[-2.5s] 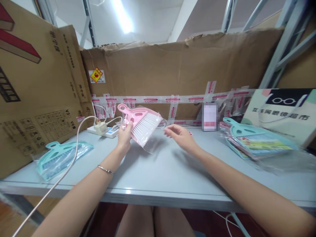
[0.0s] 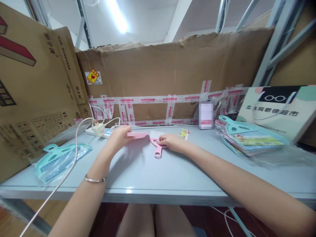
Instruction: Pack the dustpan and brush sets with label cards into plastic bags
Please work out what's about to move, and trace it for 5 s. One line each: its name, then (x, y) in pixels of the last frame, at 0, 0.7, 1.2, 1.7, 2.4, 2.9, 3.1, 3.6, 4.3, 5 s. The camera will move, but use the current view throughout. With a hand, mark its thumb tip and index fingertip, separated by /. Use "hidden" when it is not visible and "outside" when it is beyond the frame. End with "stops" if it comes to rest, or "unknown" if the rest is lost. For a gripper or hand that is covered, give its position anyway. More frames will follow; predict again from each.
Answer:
pink brush with white bristles: (157, 140) (160, 138) (166, 136) stops
teal dustpan: (247, 131) (247, 131) (247, 131) (254, 131) (159, 125) (153, 126) (152, 123) (170, 113) (166, 118) (158, 122)
teal brush with blue bristles: (249, 134) (249, 134) (249, 134) (256, 134) (164, 128) (156, 130) (155, 127) (170, 118) (167, 123) (161, 127)
clear plastic bag: (259, 140) (259, 140) (259, 140) (264, 140) (166, 127) (157, 129) (155, 125) (169, 113) (165, 119) (157, 119)
pink dustpan: hidden hidden hidden (219, 125) (176, 125) (126, 125) (124, 123) (125, 118) (104, 137) (91, 150)
pink brush with white bristles: hidden hidden hidden hidden hidden hidden hidden (130, 120) (106, 141) (92, 155)
clear plastic bag: hidden hidden hidden hidden hidden hidden hidden (124, 115) (107, 136) (93, 151)
green and yellow label card: (258, 140) (258, 140) (258, 140) (264, 140) (210, 142) stops
left hand: (132, 137)/(128, 137) (169, 157)/(170, 149) (170, 154)/(172, 149) (167, 145)/(169, 140) (156, 124)/(162, 133) (139, 121)/(143, 122) (137, 119)/(137, 120) (113, 112)/(113, 113) (104, 126)/(101, 129) (144, 129)/(142, 122)
right hand: (164, 145)/(160, 149) (190, 138)/(186, 134) (204, 126)/(208, 119) (222, 121)/(224, 122) (157, 138)/(148, 134) (167, 126)/(169, 119) (166, 125)/(169, 124) (177, 118)/(181, 117) (173, 122)/(176, 120) (169, 125)/(170, 122)

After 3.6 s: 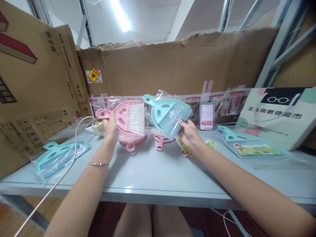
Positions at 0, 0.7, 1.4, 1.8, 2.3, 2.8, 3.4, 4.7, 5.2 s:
teal dustpan: (169, 113) (165, 118) (157, 123) (161, 123) (158, 121) (161, 135) (127, 116) (137, 135) (137, 135)
teal brush with blue bristles: (169, 118) (166, 123) (160, 127) (163, 127) (160, 124) (159, 129) (180, 112) (163, 134) (165, 133)
clear plastic bag: (168, 113) (164, 119) (156, 120) (66, 90) (64, 118) hidden hidden hidden hidden
pink dustpan: (124, 117) (103, 136) (88, 149) (88, 149) (88, 149) (88, 149) (88, 149) (96, 151) (94, 151)
pink brush with white bristles: (129, 119) (105, 140) (90, 154) (90, 154) (90, 154) (90, 154) (90, 154) (97, 155) (95, 155)
clear plastic bag: (123, 115) (106, 135) (91, 151) (91, 151) (91, 151) (91, 151) (91, 151) (97, 152) (96, 152)
left hand: (112, 111)/(112, 113) (104, 125)/(101, 128) (143, 129)/(142, 122) (74, 110)/(68, 106) (133, 114)/(130, 106) (158, 135)/(156, 120) (128, 116)/(118, 110) (102, 145)/(96, 147) (92, 140)/(89, 143)
right hand: (177, 119)/(181, 118) (172, 123)/(176, 121) (168, 126)/(169, 122) (172, 125)/(172, 121) (168, 125)/(168, 123) (160, 131)/(160, 128) (181, 116)/(178, 113) (158, 149)/(152, 147) (156, 146)/(149, 145)

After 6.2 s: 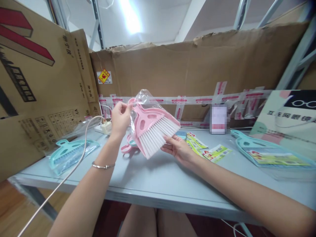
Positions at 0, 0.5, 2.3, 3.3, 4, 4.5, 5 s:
pink dustpan: (152, 125) (153, 129) (143, 132) (137, 134) stops
pink brush with white bristles: (155, 130) (157, 133) (167, 133) (169, 132) (169, 135) (176, 137) (176, 137)
clear plastic bag: (149, 115) (82, 119) (79, 128) stops
green and yellow label card: (195, 148) (195, 148) (195, 148) (209, 151) (210, 151) (210, 151) hidden
teal dustpan: (266, 151) (266, 151) (266, 151) (266, 151) (259, 149) (262, 136) (163, 122)
teal brush with blue bristles: (268, 153) (268, 153) (268, 153) (268, 153) (262, 152) (262, 139) (165, 124)
clear plastic bag: (279, 162) (279, 162) (279, 162) (279, 162) (277, 161) (264, 144) (169, 134)
green and yellow label card: (276, 159) (276, 159) (276, 159) (276, 159) (270, 160) (265, 147) (168, 133)
left hand: (131, 104)/(128, 111) (76, 101)/(61, 99) (144, 151)/(142, 143) (176, 153)/(178, 147) (179, 145)/(176, 140) (174, 135)/(172, 135) (158, 121)/(156, 125)
right hand: (161, 138)/(162, 136) (166, 133)/(167, 133) (178, 133)/(168, 130) (206, 148)/(201, 143) (263, 138)/(285, 143) (284, 126)/(301, 129) (175, 109)/(179, 108)

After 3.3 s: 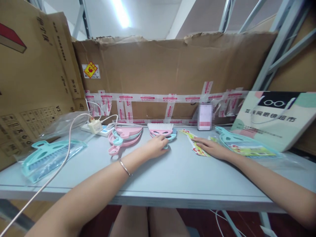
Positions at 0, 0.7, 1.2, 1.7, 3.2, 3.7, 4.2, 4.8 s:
pink brush with white bristles: (160, 130) (161, 132) (168, 134) (168, 134) (168, 134) hidden hidden hidden
teal dustpan: (244, 143) (239, 143) (241, 131) (155, 119) (155, 117) (157, 124) (152, 120) (156, 133)
teal brush with blue bristles: (247, 145) (241, 146) (242, 134) (157, 121) (158, 121) (161, 126) stops
clear plastic bag: (259, 152) (253, 153) (244, 139) (161, 131) (153, 113) (56, 125) hidden hidden
green and yellow label card: (253, 151) (247, 152) (244, 140) (160, 130) hidden hidden (200, 138) (200, 138)
left hand: (167, 150)/(169, 144) (171, 142)/(167, 137) (165, 132)/(164, 132) (150, 118)/(147, 123) (134, 106)/(134, 116) (85, 100)/(84, 100) (135, 109)/(136, 100) (155, 123)/(151, 109)
right hand: (195, 144)/(190, 140) (242, 133)/(258, 137) (258, 122)/(270, 125) (167, 106)/(170, 105) (169, 119)/(177, 117) (171, 120)/(177, 116) (165, 121)/(169, 118) (157, 124)/(160, 122)

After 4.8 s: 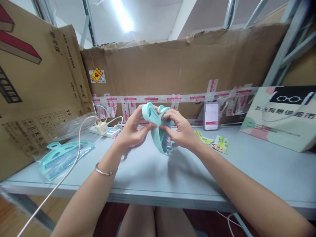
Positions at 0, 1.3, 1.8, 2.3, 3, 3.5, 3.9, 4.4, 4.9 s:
teal dustpan: (159, 133) (132, 128) (132, 128) (132, 128) (138, 128) (143, 132) (150, 136) (161, 150) (155, 151)
teal brush with blue bristles: (160, 125) (164, 131) (164, 133) (164, 133) (164, 133) (164, 133) (164, 133) (167, 133) (170, 134)
right hand: (161, 125)/(164, 123) (174, 128)/(166, 128) (171, 131)/(164, 131) (170, 132)/(163, 133) (172, 132)/(165, 132) (174, 124)/(168, 123) (175, 115)/(171, 115) (165, 127)/(165, 132) (169, 135)/(166, 132)

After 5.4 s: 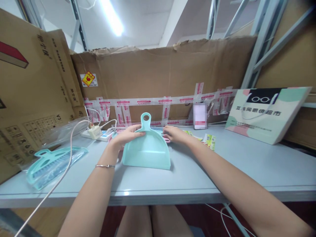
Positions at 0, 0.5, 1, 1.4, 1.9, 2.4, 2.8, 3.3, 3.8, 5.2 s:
teal dustpan: (147, 149) (147, 146) (143, 144) (148, 143) (149, 140) (152, 141) (153, 140) (149, 136) (152, 121) (156, 113)
teal brush with blue bristles: (164, 135) (177, 110) (150, 142) (150, 145) (150, 142) (152, 143) (154, 143) (150, 138) (152, 124) (155, 116)
green and yellow label card: (193, 138) (193, 138) (193, 138) (193, 138) (193, 138) (193, 138) (193, 138) (193, 138) (193, 138) (153, 124)
left hand: (147, 133)/(148, 128) (146, 132)/(149, 127) (147, 131)/(151, 126) (153, 134)/(153, 128) (152, 132)/(153, 129) (152, 130)/(150, 131) (152, 128)/(145, 134) (145, 123)/(143, 124) (145, 125)/(145, 122) (147, 124)/(145, 120)
right hand: (165, 135)/(164, 136) (190, 102)/(189, 105) (153, 131)/(158, 135) (153, 131)/(155, 130) (153, 128)/(157, 124) (153, 128)/(152, 130) (154, 128)/(156, 133) (154, 128)/(154, 128) (178, 114)/(177, 121) (152, 127)/(152, 133)

